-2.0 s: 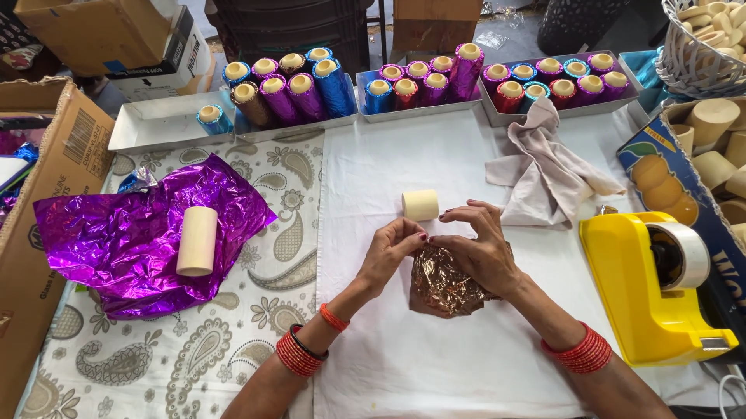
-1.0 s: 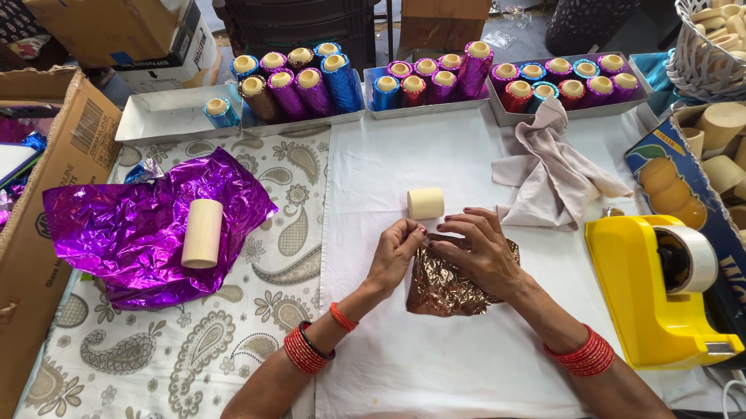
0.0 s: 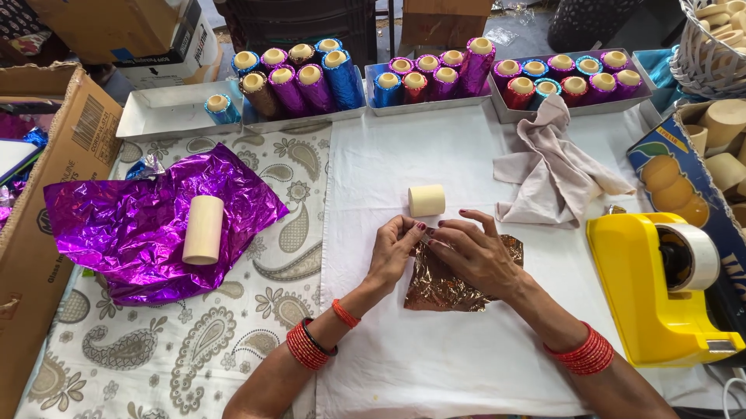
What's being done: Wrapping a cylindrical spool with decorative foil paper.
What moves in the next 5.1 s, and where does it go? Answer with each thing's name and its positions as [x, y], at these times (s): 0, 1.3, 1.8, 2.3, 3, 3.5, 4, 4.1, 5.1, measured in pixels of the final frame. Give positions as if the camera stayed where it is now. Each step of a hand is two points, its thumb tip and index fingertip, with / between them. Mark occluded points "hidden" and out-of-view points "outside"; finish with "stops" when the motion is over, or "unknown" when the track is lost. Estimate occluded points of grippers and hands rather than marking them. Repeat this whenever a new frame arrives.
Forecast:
bronze foil sheet with silver back: [457, 276] [453, 244] [442, 242] [464, 264] [453, 289] [441, 287] [437, 296] stops
left hand: [421, 224]/[424, 231] [408, 214]/[417, 226] [384, 200]/[393, 217] [444, 258]/[446, 230] [445, 257]/[446, 251] [438, 247]/[440, 249] stops
right hand: [439, 257]/[429, 243] [468, 229]/[502, 159] [483, 224]/[491, 168] [464, 252]/[457, 192] [463, 253]/[460, 198] [464, 246]/[461, 203] [466, 247]/[469, 211] [467, 247]/[470, 212] [469, 250]/[475, 213]

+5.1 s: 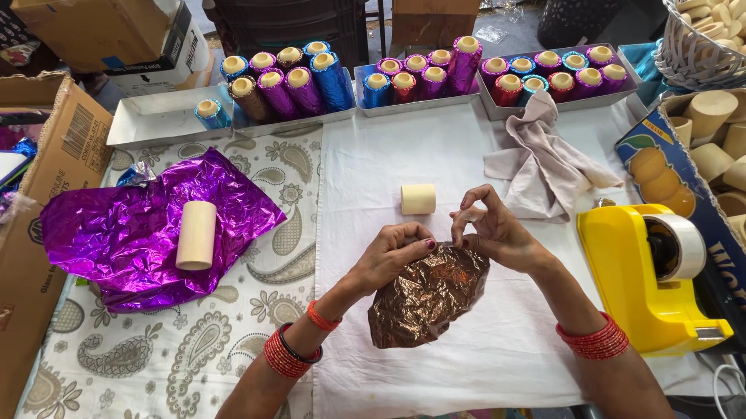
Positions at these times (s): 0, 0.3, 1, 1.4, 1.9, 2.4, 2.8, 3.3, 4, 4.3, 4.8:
bronze foil sheet with silver back: [428, 293] [428, 295] [421, 292] [411, 287] [411, 287] [412, 274] [409, 260] [418, 247] [419, 288] stops
left hand: [431, 242]/[434, 250] [431, 243]/[433, 251] [427, 239]/[428, 249] [427, 239]/[430, 248] [425, 238]/[429, 247] [410, 227]/[413, 233] [398, 216]/[403, 221] [391, 211]/[395, 213] [408, 246]/[420, 234] [429, 248]/[430, 240] [420, 230]/[425, 235]
right hand: [461, 246]/[466, 209] [461, 246]/[467, 208] [461, 242]/[473, 209] [462, 240]/[477, 209] [464, 238]/[481, 207] [498, 203]/[509, 162] [471, 218]/[497, 147] [469, 221]/[504, 144] [462, 262]/[471, 165] [452, 254]/[473, 161] [454, 237]/[477, 164]

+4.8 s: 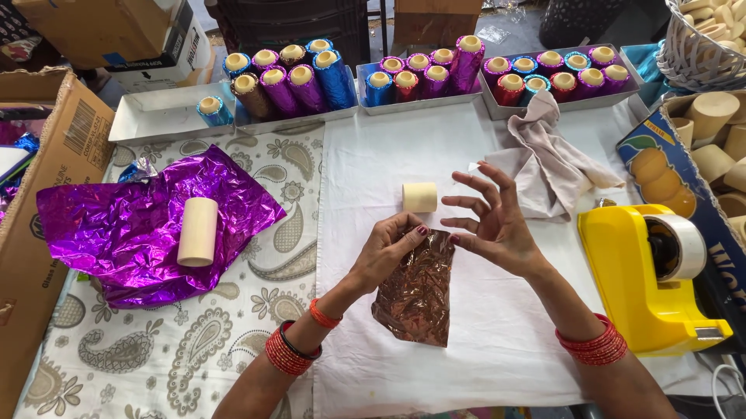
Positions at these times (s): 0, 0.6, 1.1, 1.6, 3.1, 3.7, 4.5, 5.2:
bronze foil sheet with silver back: [416, 287] [401, 302] [400, 307] [401, 298] [423, 302] [424, 303] [458, 283] [436, 224]
left hand: [423, 230]/[427, 235] [422, 233]/[432, 240] [420, 231]/[425, 245] [426, 234]/[431, 243] [427, 236]/[428, 248] [426, 234]/[428, 242] [433, 242]/[438, 233] [440, 251]/[443, 244]
right hand: [457, 237]/[481, 165] [437, 255]/[449, 219] [433, 257]/[436, 232] [442, 246]/[464, 199] [443, 250]/[475, 190] [440, 253]/[469, 214] [450, 239]/[491, 187] [453, 251]/[518, 206]

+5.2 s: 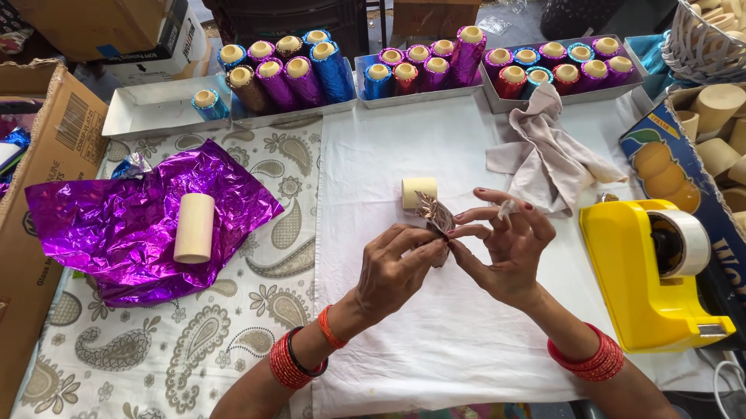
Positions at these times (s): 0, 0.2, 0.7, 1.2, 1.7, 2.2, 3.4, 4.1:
bronze foil sheet with silver back: [435, 221] [433, 226] [433, 226] [440, 241] [454, 246] [458, 254] [450, 236] [448, 239]
left hand: [439, 249]/[442, 242] [439, 248]/[442, 241] [436, 248]/[440, 241] [437, 251]/[441, 243] [435, 248]/[440, 241] [436, 245]/[439, 239] [430, 236]/[436, 237] [431, 238]/[432, 242]
right hand: [452, 249]/[519, 204] [452, 248]/[515, 201] [449, 245]/[501, 190] [453, 241]/[491, 161] [455, 237]/[496, 158] [455, 231]/[500, 160] [444, 238]/[483, 183] [447, 230]/[486, 169]

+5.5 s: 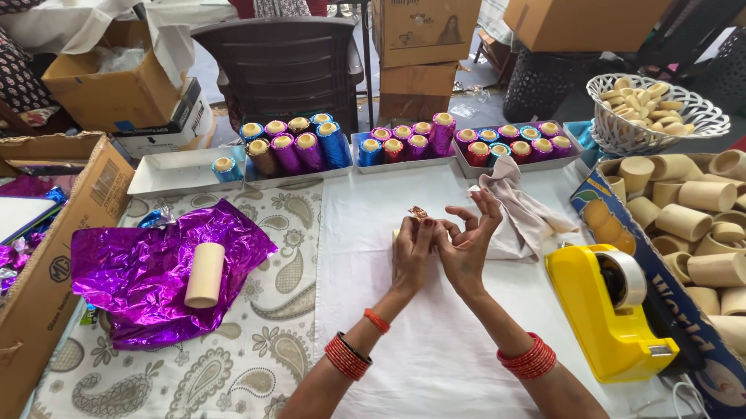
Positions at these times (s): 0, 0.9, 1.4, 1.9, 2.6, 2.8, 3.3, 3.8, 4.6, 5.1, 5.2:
bronze foil sheet with silver back: [418, 218] [450, 197] [458, 217] [421, 228] [436, 271] [439, 261] [441, 280] [435, 276] [424, 289] [417, 270] [415, 271]
short wooden spool: [396, 237] [396, 237] [396, 237] [396, 237] [396, 237] [396, 237] [396, 237] [396, 237] [396, 237] [395, 227] [389, 220]
left hand: [424, 220]/[429, 227] [448, 218]/[452, 221] [460, 228]/[461, 238] [383, 217]/[392, 221] [446, 325]/[441, 307] [459, 303]/[448, 298] [449, 326]/[447, 322] [449, 339]/[460, 325] [403, 284]/[402, 268] [404, 244]/[395, 214] [402, 240]/[388, 209]
right hand: [437, 226]/[481, 191] [467, 216]/[521, 192] [486, 212]/[537, 193] [495, 216]/[542, 198] [500, 218]/[540, 202] [493, 215]/[530, 199] [433, 251]/[436, 248] [428, 257]/[420, 261] [428, 264]/[413, 274] [431, 261]/[417, 268] [432, 260]/[418, 263]

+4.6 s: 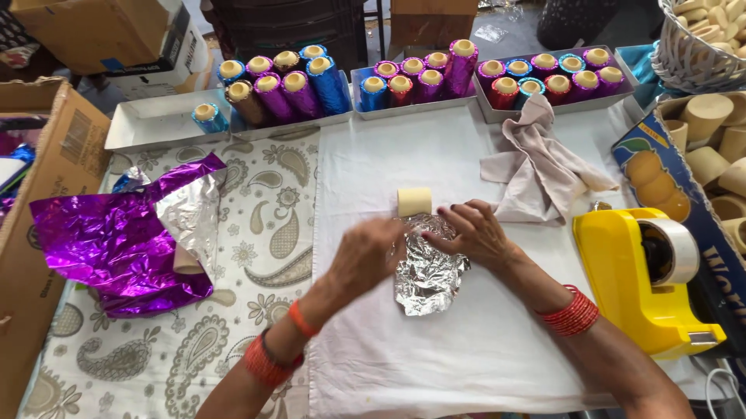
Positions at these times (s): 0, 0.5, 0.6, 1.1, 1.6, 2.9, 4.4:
bronze foil sheet with silver back: [427, 263] [420, 239] [418, 240] [417, 228] stops
short wooden spool: [414, 201] [399, 181] [393, 173] [437, 239] [435, 253] [430, 246] [421, 246]
left hand: [406, 248]/[405, 231] [410, 200]/[399, 166] [407, 196]/[392, 160] [439, 251]/[424, 215] [440, 276]/[435, 237] [452, 264]/[442, 226] [416, 267]/[401, 264]
right hand: [436, 223]/[418, 237] [440, 220]/[423, 229] [440, 219]/[424, 223] [465, 203]/[444, 185] [464, 215]/[440, 197] [503, 203]/[539, 163] [562, 341]/[550, 325]

